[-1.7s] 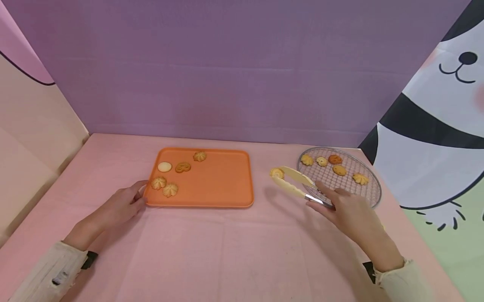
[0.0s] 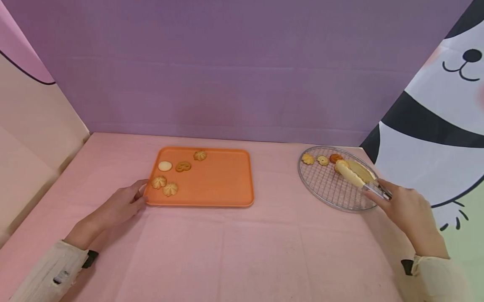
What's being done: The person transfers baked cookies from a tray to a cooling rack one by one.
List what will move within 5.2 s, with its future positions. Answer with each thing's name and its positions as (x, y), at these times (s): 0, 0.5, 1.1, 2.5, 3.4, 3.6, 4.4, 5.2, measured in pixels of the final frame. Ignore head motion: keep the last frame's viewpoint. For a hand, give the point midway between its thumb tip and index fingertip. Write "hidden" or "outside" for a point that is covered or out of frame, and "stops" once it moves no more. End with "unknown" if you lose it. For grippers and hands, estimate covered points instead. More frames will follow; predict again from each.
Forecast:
metal tongs with cream tips: (362, 180) (368, 174) (369, 173) (351, 164) (320, 170) (310, 173) (262, 184) (220, 188)
pale round speckled cookie: (341, 165) (350, 162) (351, 163) stops
right hand: (375, 186) (378, 182) (379, 181) (361, 171) (332, 175) (324, 178) (281, 187) (239, 188)

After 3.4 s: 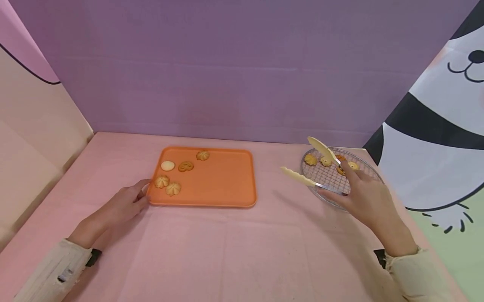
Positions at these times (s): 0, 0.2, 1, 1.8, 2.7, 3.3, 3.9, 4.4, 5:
metal tongs with cream tips: (323, 171) (313, 173) (265, 184) (222, 188) (201, 190) (190, 192) (193, 191) (201, 191) (210, 184)
golden flower-shaped cookie: (173, 189) (173, 189) (173, 189) (173, 189) (173, 189) (173, 188) (176, 188) (182, 188) (190, 180)
right hand: (334, 176) (327, 179) (284, 187) (241, 189) (217, 192) (210, 195) (211, 193) (218, 193) (228, 187)

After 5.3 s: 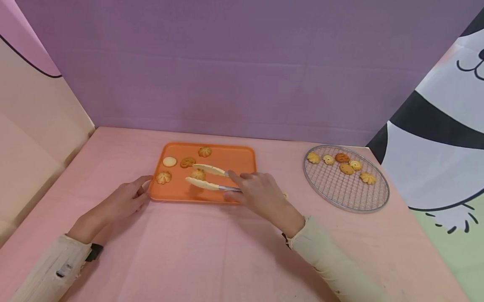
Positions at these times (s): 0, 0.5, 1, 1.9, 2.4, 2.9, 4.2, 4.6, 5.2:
metal tongs with cream tips: (219, 180) (227, 183) (237, 187) (274, 189) (298, 184) (316, 182) (332, 177) stops
golden flower-shaped cookie: (198, 175) (206, 177) (214, 180) (251, 179) (276, 172) (295, 169) (314, 168) (315, 169) hidden
right hand: (236, 184) (244, 186) (254, 190) (290, 193) (314, 189) (330, 187) (343, 182) stops

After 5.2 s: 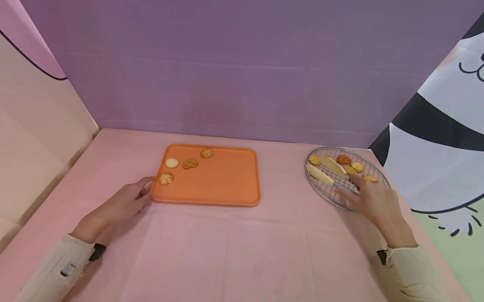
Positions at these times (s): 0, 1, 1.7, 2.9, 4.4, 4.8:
metal tongs with cream tips: (336, 176) (316, 177) (276, 186) (211, 187) (187, 182) (188, 182)
right hand: (348, 183) (329, 181) (293, 190) (229, 188) (206, 189) (206, 186)

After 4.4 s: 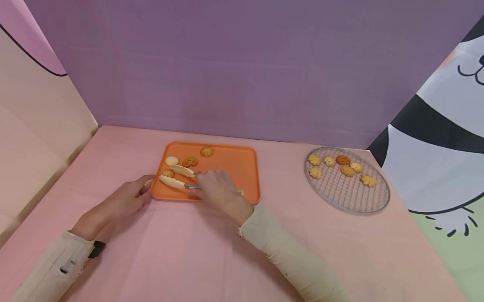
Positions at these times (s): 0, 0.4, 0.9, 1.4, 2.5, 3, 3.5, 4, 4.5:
metal tongs with cream tips: (188, 180) (188, 180) (200, 179) (205, 177) (226, 185) (235, 189) (250, 191) (266, 190) (280, 193)
golden flower-shaped cookie: (168, 174) (169, 175) (178, 173) (182, 172) (201, 177) (209, 181) (223, 180) (239, 178) (252, 180)
right hand: (206, 187) (206, 185) (216, 181) (222, 179) (244, 187) (253, 192) (268, 195) (283, 194) (295, 198)

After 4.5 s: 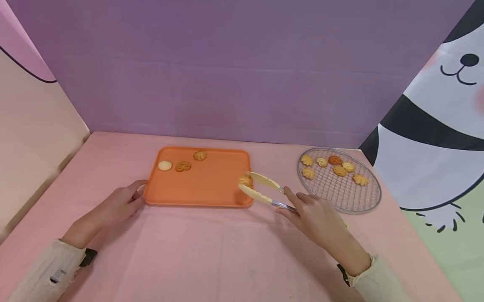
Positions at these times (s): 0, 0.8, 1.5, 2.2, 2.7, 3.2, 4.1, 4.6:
metal tongs with cream tips: (272, 194) (302, 196) (323, 194) (341, 191) (347, 189) stops
golden flower-shaped cookie: (245, 182) (276, 180) (298, 178) (317, 175) (323, 174) stops
right hand: (287, 199) (316, 201) (336, 199) (353, 197) (357, 194) stops

